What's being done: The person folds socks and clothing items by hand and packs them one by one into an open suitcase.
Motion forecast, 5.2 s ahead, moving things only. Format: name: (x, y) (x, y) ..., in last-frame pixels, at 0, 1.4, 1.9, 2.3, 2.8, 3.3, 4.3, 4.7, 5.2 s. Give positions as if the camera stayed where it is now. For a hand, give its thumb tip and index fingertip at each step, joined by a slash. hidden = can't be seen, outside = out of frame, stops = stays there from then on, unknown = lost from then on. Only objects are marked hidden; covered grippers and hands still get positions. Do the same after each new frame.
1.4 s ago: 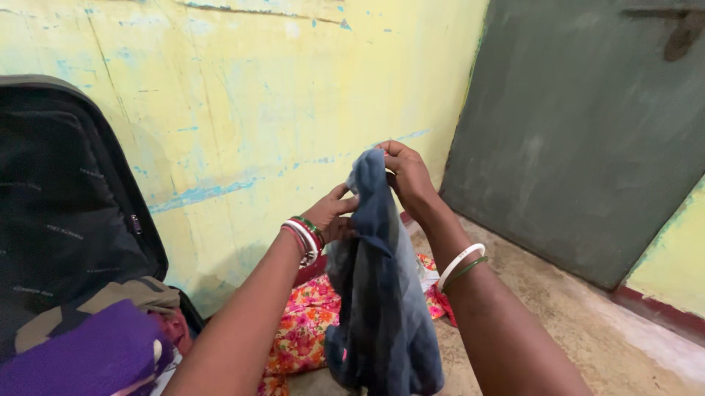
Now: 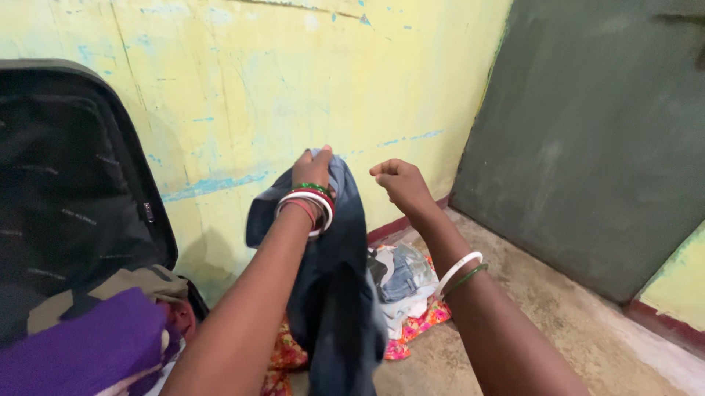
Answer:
blue denim shirt: (334, 275) (347, 245) (342, 252) (336, 257) (299, 277) (264, 290) (195, 268) (144, 351) (88, 394)
left hand: (331, 147)/(332, 162) (341, 177)/(314, 141) (317, 228)/(273, 200) (372, 237)/(347, 202) (303, 211)/(274, 195) (247, 197)/(225, 192) (141, 167)/(155, 181) (61, 179)/(126, 193) outside
right hand: (377, 178)/(372, 176) (396, 137)/(385, 131) (377, 121)/(363, 114) (340, 128)/(319, 122) (275, 194)/(238, 181) (276, 219)/(275, 202) (254, 200)/(250, 203) (122, 192)/(106, 174) (88, 328)/(98, 324)

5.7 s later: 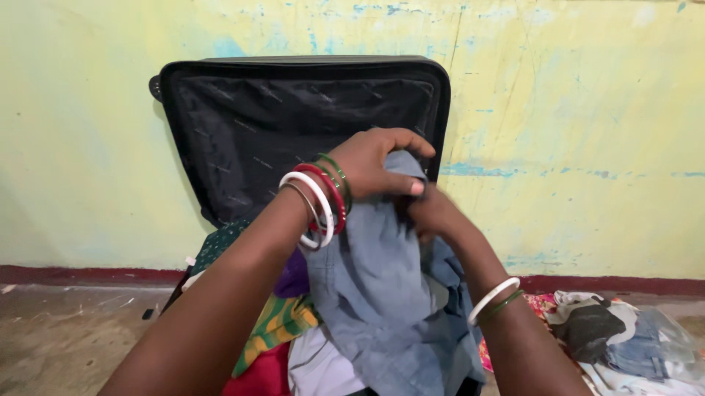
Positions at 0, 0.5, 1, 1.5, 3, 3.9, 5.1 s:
blue denim shirt: (380, 286) (440, 252) (457, 230) (336, 282) (345, 286) (350, 289) (342, 269)
left hand: (415, 187)/(424, 152) (351, 168)/(358, 173) (376, 113)/(346, 158) (263, 185)/(244, 166) (342, 232)/(334, 211) (355, 239)/(346, 223) (351, 234)/(340, 213)
right hand: (407, 200)/(400, 198) (553, 134)/(581, 108) (575, 112)/(646, 100) (376, 194)/(385, 174) (370, 239)/(375, 223) (371, 244)/(377, 221) (372, 200)/(401, 173)

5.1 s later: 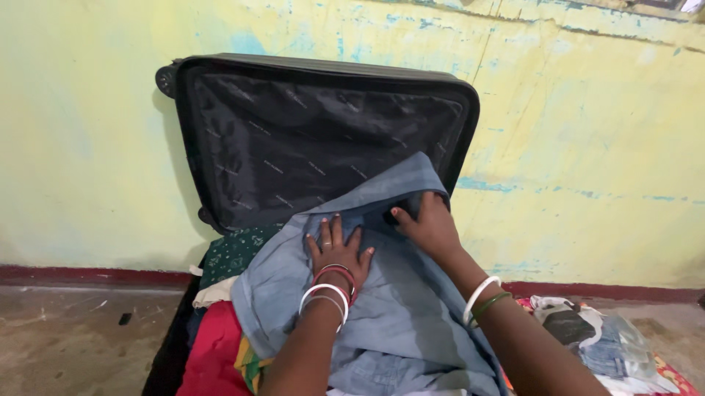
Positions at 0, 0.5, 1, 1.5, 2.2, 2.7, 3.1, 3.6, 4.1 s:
blue denim shirt: (369, 288) (373, 293) (371, 306) (371, 317) (365, 315) (368, 310) (359, 315) (362, 304) (359, 307)
left hand: (371, 248)/(357, 225) (390, 266)/(383, 259) (385, 270)/(379, 247) (375, 277)/(372, 270) (369, 277)/(364, 266) (366, 268)/(355, 259) (359, 278)/(354, 275) (353, 270)/(348, 268) (332, 278)/(324, 279)
right hand: (395, 214)/(424, 187) (420, 168)/(428, 169) (425, 186)/(415, 209) (383, 218)/(395, 221) (352, 273)/(355, 252) (366, 222)/(369, 221) (328, 287)/(338, 295) (365, 261)/(372, 239) (373, 254)/(399, 230)

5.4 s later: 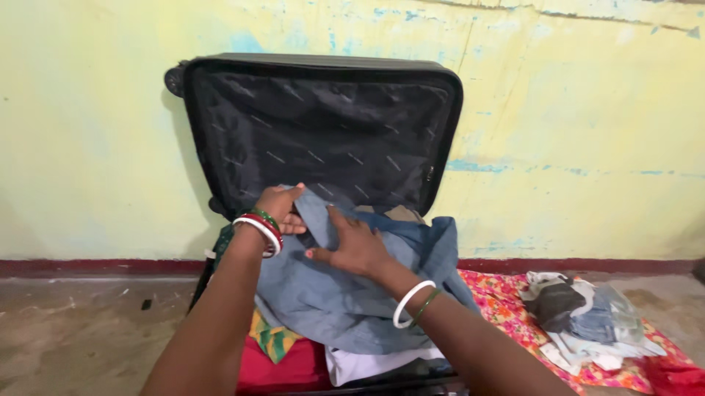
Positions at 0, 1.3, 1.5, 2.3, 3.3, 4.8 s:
blue denim shirt: (352, 280) (357, 268) (355, 276) (361, 284) (359, 262) (360, 268)
left hand: (302, 185)/(300, 193) (268, 182)/(271, 188) (252, 179)/(253, 191) (303, 234)/(284, 213) (296, 192)/(286, 181) (345, 228)/(338, 211)
right hand: (314, 257)/(334, 209) (379, 223)/(378, 219) (357, 278)/(360, 275) (396, 215)/(392, 212) (397, 182)/(395, 174) (421, 227)/(427, 227)

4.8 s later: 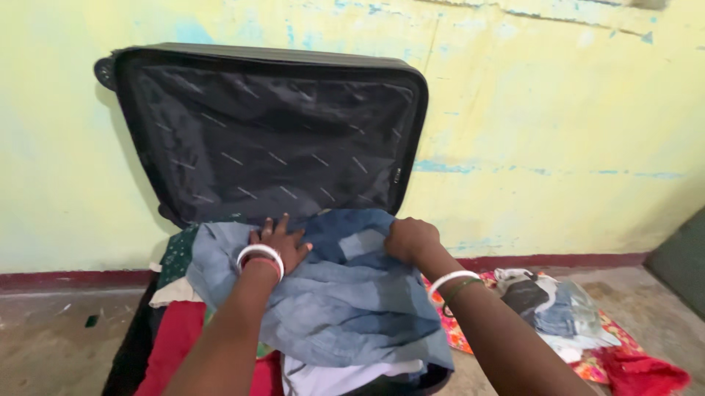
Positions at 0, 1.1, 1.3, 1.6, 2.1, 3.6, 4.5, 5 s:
left hand: (311, 244)/(304, 226) (375, 255)/(378, 233) (375, 254)/(377, 232) (374, 256)/(373, 233) (388, 269)/(399, 255) (401, 249)/(393, 243) (318, 248)/(301, 230) (263, 248)/(251, 230)
right hand: (391, 240)/(397, 239) (400, 242)/(405, 230) (401, 239)/(402, 239) (417, 211)/(414, 213) (423, 197)/(420, 198) (402, 223)/(399, 223) (378, 237)/(379, 219) (329, 259)/(332, 238)

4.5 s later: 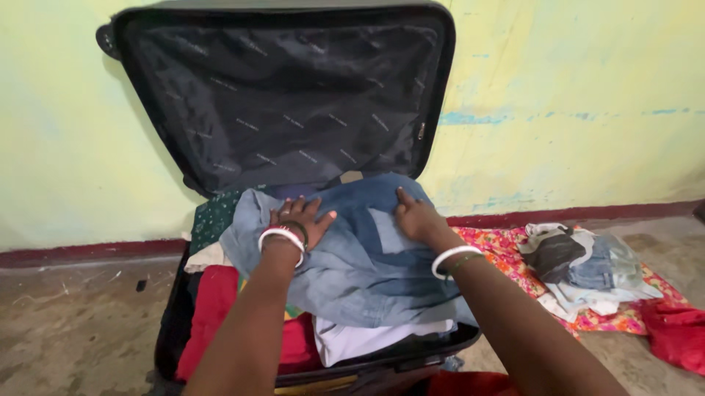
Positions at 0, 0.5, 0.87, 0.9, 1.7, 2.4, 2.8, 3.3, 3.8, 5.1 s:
left hand: (335, 215)/(317, 198) (280, 216)/(268, 199) (272, 213)/(257, 194) (272, 213)/(257, 192) unknown
right hand: (398, 202)/(398, 184) (348, 226)/(350, 205) (345, 221)/(347, 201) (345, 220)/(347, 201) (345, 223)/(347, 202) (356, 292)/(379, 272) (378, 252)/(365, 243) (389, 232)/(366, 216) (414, 180)/(404, 154) (437, 166)/(434, 146)

